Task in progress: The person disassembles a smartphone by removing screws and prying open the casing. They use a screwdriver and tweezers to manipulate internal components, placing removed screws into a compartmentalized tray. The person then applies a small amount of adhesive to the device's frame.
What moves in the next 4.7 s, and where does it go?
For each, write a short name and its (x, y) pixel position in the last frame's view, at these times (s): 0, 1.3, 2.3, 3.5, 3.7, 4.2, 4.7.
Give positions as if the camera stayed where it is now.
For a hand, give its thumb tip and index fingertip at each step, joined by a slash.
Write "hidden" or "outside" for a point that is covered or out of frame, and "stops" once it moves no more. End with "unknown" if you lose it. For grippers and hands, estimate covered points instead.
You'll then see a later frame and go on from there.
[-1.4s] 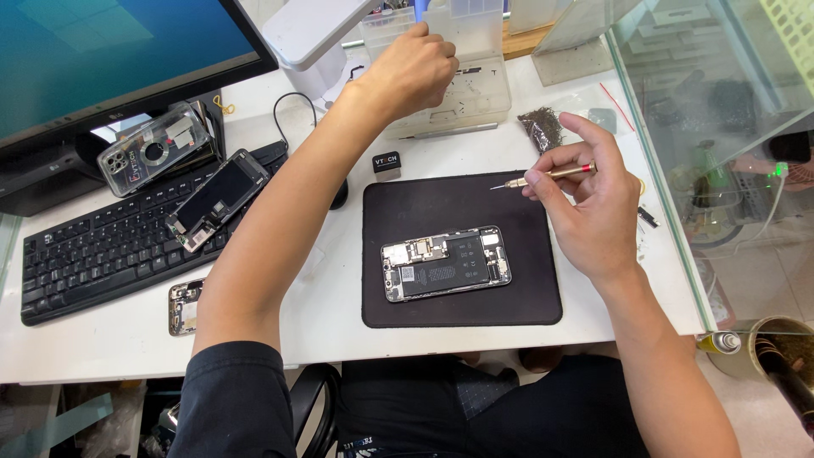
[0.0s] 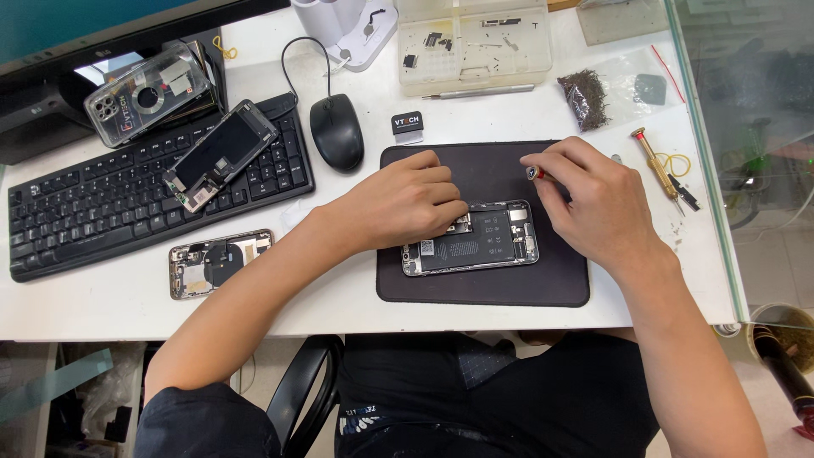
opened smartphone with black battery: (469, 238) (469, 238) (474, 239) (456, 245) (459, 250) (469, 244) (470, 257)
gold screwdriver with red cap: (537, 174) (541, 175) (549, 180) (567, 200) (587, 213) (612, 197) (639, 179)
left hand: (446, 224)/(450, 211) (461, 215)/(475, 193) (446, 284)/(454, 195) (505, 328)/(512, 253) (435, 284)/(444, 186) (453, 291)/(439, 207) (445, 292)/(436, 212)
right hand: (538, 178)/(528, 164) (544, 179)/(536, 164) (542, 184)/(536, 171) (548, 204)/(546, 184) (576, 223)/(581, 207) (557, 183)/(564, 165) (421, 129)/(409, 113)

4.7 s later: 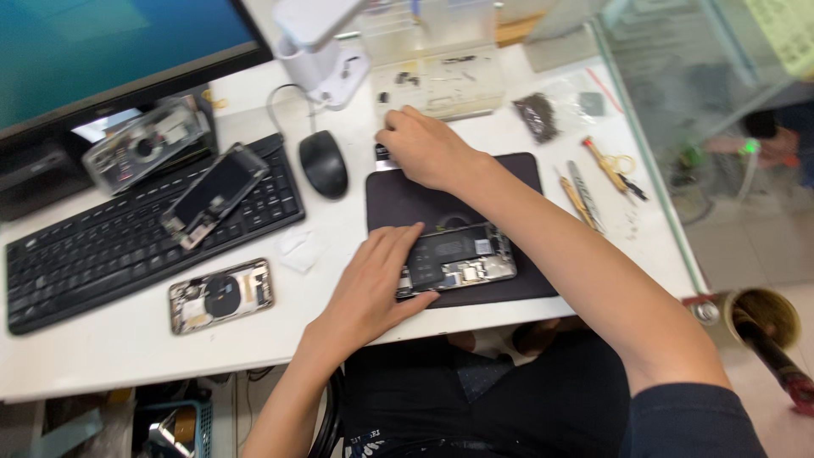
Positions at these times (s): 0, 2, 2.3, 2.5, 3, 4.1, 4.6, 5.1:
opened smartphone with black battery: (453, 261) (446, 254) (446, 254) (446, 254) (446, 254) (459, 273) stops
black VTECH pry card: (385, 155) (546, 190) (549, 190) (543, 191) (536, 191) (482, 228) (481, 233) (474, 247)
small squeeze bottle with blue nozzle: hidden hidden hidden (456, 124) (392, 134) stops
right hand: (396, 156)/(384, 142) (544, 193)/(548, 179) (548, 192)/(553, 179) (546, 194)/(550, 179) (541, 193)/(544, 179) (491, 236)/(485, 226) (493, 243)/(484, 231) (496, 260)/(486, 241)

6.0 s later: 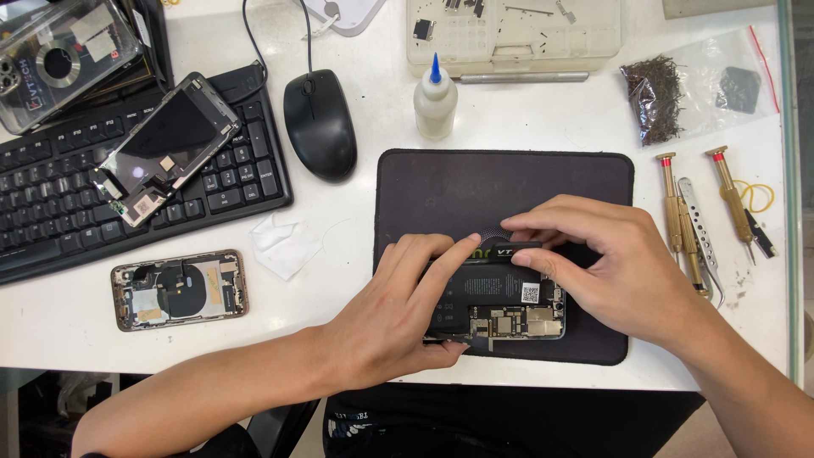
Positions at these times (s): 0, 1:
black VTECH pry card: (513, 251) (508, 232)
left hand: (459, 352)/(474, 238) (459, 335)/(492, 228)
right hand: (521, 261)/(507, 228) (487, 180)/(492, 119)

